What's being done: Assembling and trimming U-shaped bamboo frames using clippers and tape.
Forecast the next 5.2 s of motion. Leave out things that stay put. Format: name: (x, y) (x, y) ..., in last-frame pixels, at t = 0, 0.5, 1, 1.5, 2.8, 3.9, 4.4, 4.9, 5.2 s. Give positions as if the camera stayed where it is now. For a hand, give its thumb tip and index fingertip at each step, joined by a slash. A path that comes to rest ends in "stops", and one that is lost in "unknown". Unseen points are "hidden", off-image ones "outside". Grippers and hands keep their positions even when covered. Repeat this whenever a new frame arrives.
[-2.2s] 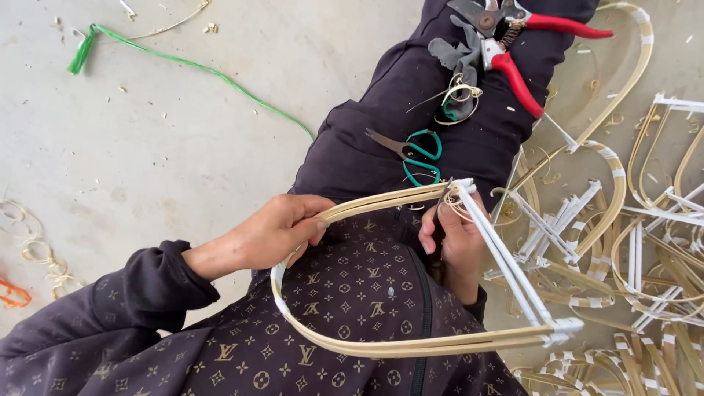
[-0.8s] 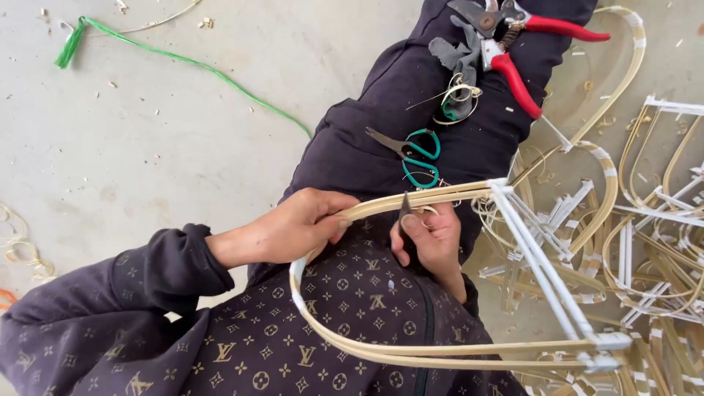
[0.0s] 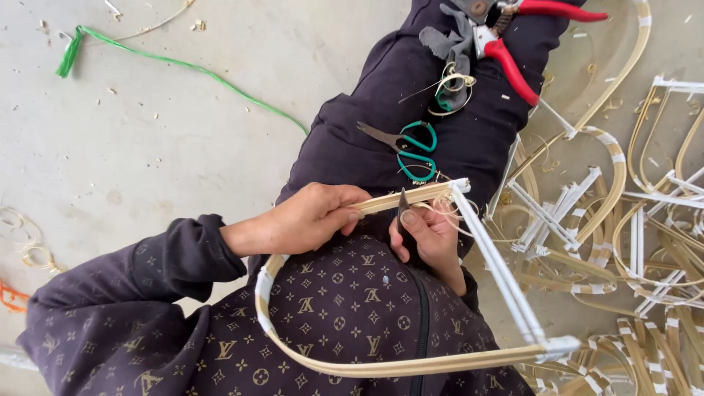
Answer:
U-shaped bamboo frame with white taped crossbar: (401, 280) (394, 281) (387, 280) (364, 285) outside outside (579, 80) (507, 116) (436, 200)
wooden-handled knife: (404, 220) (408, 221) (415, 226) (415, 228) (491, 78) (448, 191) stops
left hand: (354, 213)/(376, 211) (349, 212)/(367, 210) (340, 219)/(358, 222) (327, 215)/(345, 222) outside (430, 105)/(475, 41) (436, 63)/(461, 12) (458, 19)/outside (452, 111)/(481, 107)
right hand: (410, 213)/(399, 223) (411, 216)/(403, 230) (417, 215)/(424, 191) (419, 217)/(415, 212) (460, 103)/(494, 40) (659, 84)/(700, 35) (559, 228)/(618, 156) (604, 190)/(592, 143) (603, 147)/(591, 104)

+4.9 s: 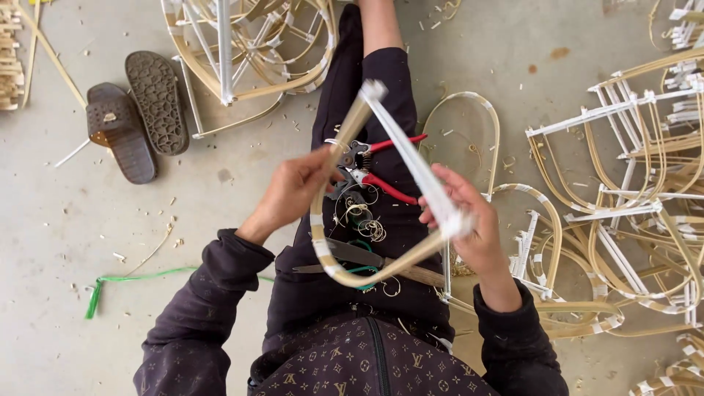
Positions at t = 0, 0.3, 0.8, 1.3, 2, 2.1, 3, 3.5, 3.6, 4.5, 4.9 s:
U-shaped bamboo frame with white taped crossbar: (380, 198) (369, 268) (346, 294) (372, 206) hidden hidden hidden hidden hidden hidden hidden
U-shaped bamboo frame with white taped crossbar: (462, 143) (462, 143) (462, 143) (462, 143) (551, 121) (575, 147) (312, 203) (367, 175) (360, 155) (340, 255) (317, 281)
red-handled pruning shears: (365, 163) (365, 163) (365, 163) (365, 163) (365, 163) (365, 163) (365, 163) (365, 163) (365, 163) (365, 163) (373, 147)
left hand: (327, 163)/(335, 141) (357, 208)/(374, 198) (383, 217)/(395, 207) (339, 143)/(349, 148) (360, 164)/(373, 132) (387, 183)/(407, 150) (327, 132)/(341, 112) (280, 140)/(285, 109) (266, 138)/(261, 105) (352, 176)/(364, 150) (341, 193)/(353, 172)
right hand: (448, 214)/(433, 190) (433, 191)/(418, 172) (416, 212)/(395, 206) (446, 173)/(437, 163) (552, 153)/(556, 142) (537, 155)/(540, 139) (380, 215)/(374, 212) (406, 155)/(378, 148) (433, 140)/(398, 125) (360, 208)/(352, 206) (381, 180)/(376, 131)

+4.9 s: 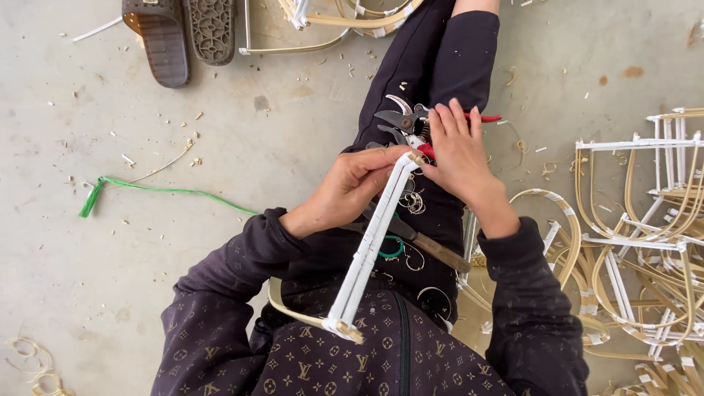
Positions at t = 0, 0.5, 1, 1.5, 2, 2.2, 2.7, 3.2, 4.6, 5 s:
U-shaped bamboo frame with white taped crossbar: (347, 253) (337, 251) (347, 181) outside hidden hidden hidden hidden hidden hidden
U-shaped bamboo frame with white taped crossbar: (537, 240) (537, 240) (537, 240) (542, 252) (511, 171) (461, 174) (478, 152) (455, 172) (340, 282) (347, 287)
red-handled pruning shears: (424, 126) (516, 141) (421, 201) (406, 215) (406, 215) (406, 215) (406, 215) (406, 215) (558, 202) (434, 199)
left hand: (396, 169)/(416, 150) (374, 173)/(391, 153) (326, 100)/(335, 98) (330, 34)/(331, 13) (396, 103)/(419, 122) (396, 91)/(437, 114) (408, 205)/(437, 191) (371, 99)/(390, 67) (384, 196)/(399, 180) (396, 199)/(410, 187)
right hand: (420, 162)/(432, 110) (483, 162)/(503, 121) (406, 225)/(426, 167) (500, 217)/(516, 228) (509, 223)/(512, 206) (494, 209)/(490, 209) (482, 162)/(481, 139) (451, 273)/(468, 248) (491, 195)/(503, 176) (476, 193)/(476, 176)

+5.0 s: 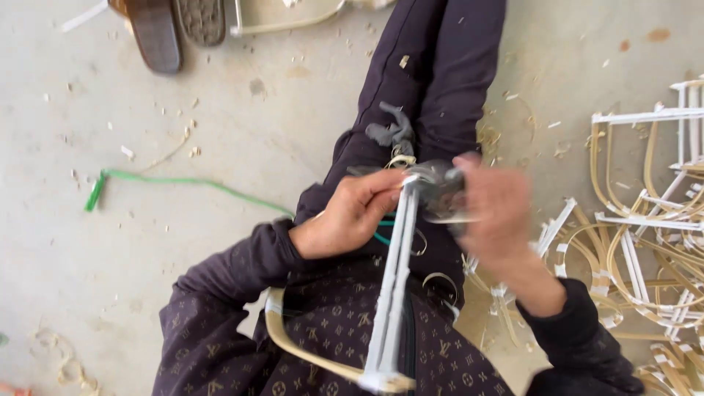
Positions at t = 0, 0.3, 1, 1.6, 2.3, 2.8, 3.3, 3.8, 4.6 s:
U-shaped bamboo frame with white taped crossbar: (347, 286) (357, 277) (351, 262) (336, 253) (391, 200) (340, 264) (334, 228) (354, 240) (434, 133)
red-handled pruning shears: (440, 189) (435, 193) (428, 191) (420, 165) (472, 123) (509, 165) (442, 118) (417, 127) (417, 127)
left hand: (398, 191)/(414, 177) (395, 188)/(412, 168) (392, 184)/(411, 163) (375, 171)/(398, 151) (358, 177)/(391, 138) (391, 171)/(411, 149) (378, 143)/(396, 127) (395, 160)/(415, 135) (361, 153)/(353, 80)
right hand: (488, 182)/(488, 165) (451, 201)/(460, 152) (434, 209)/(438, 155) (421, 171)/(425, 147) (421, 159)/(420, 144) (468, 168)/(506, 122) (423, 152)/(466, 84) (406, 152)/(423, 130) (469, 135)/(462, 107)

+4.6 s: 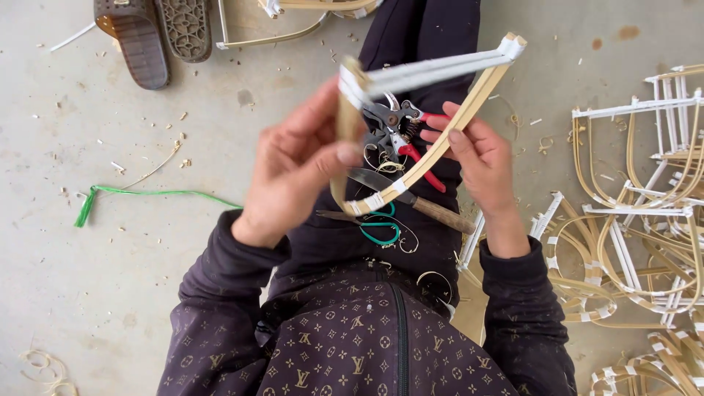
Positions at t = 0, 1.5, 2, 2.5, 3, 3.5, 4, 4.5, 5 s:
U-shaped bamboo frame with white taped crossbar: (418, 126) (451, 116) (287, 144) (309, 237) (326, 252) (327, 254) (336, 131) outside hidden
U-shaped bamboo frame with white taped crossbar: (624, 157) (624, 157) (624, 157) (624, 157) (624, 157) (624, 157) (624, 157) (624, 157) (603, 131)
green-handled scissors: (367, 221) (367, 221) (367, 221) (377, 227) (376, 225) (392, 228) (400, 237) (383, 233) (383, 233)
left hand: (349, 149)/(338, 79) (356, 133)/(350, 80) (283, 120)/(286, 97) (310, 173)/(322, 156) (318, 184)/(327, 165) (319, 185)/(329, 167) (280, 111)/(289, 93) outside (284, 87)/(287, 68)
right hand: (454, 131)/(446, 105) (498, 147)/(506, 123) (398, 200)/(400, 189) (382, 235)/(388, 215) (386, 246)/(395, 197) (390, 253)/(398, 194) (385, 264)/(403, 223) (515, 174)/(528, 159) (556, 181)/(556, 178)

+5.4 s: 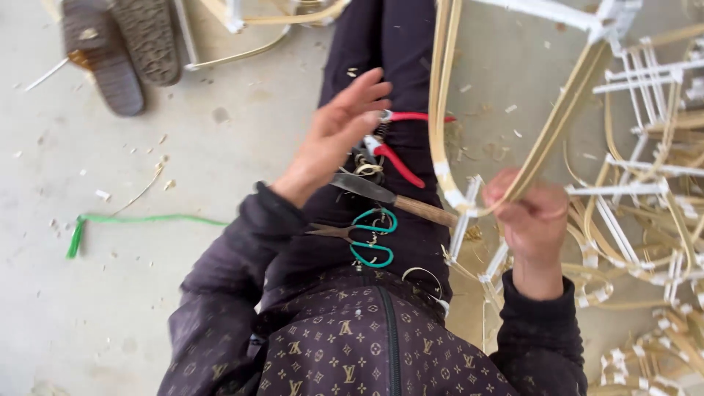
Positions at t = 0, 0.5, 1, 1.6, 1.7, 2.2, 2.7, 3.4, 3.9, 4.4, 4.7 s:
U-shaped bamboo frame with white taped crossbar: (517, 99) (387, 151) (316, 226) (285, 276) (289, 281) (304, 289) (299, 282) (292, 286) (318, 168) (319, 245) (307, 286)
red-handled pruning shears: (380, 130) (380, 130) (368, 120) (426, 160) (502, 163) (388, 192) (386, 197) (385, 193) (425, 142) (396, 165) (535, 167)
left hand: (373, 116)/(375, 73) (343, 100)/(352, 65) (316, 140)/(323, 107) (319, 185)/(332, 165) (324, 188)/(337, 169) (339, 198)/(355, 180) (339, 193)/(354, 173) (339, 200)/(355, 182) (250, 181)/(225, 119) (361, 194)/(361, 155) (342, 192)/(360, 170)
right hand: (503, 212)/(499, 194) (405, 276)/(401, 258) (369, 167)/(376, 112) (421, 162)/(434, 119) (425, 166)/(455, 128) (406, 194)/(394, 150) (399, 215)/(380, 162) (394, 199)/(385, 168) (383, 183)/(383, 152) (360, 199)/(361, 179) (473, 158)/(504, 119)

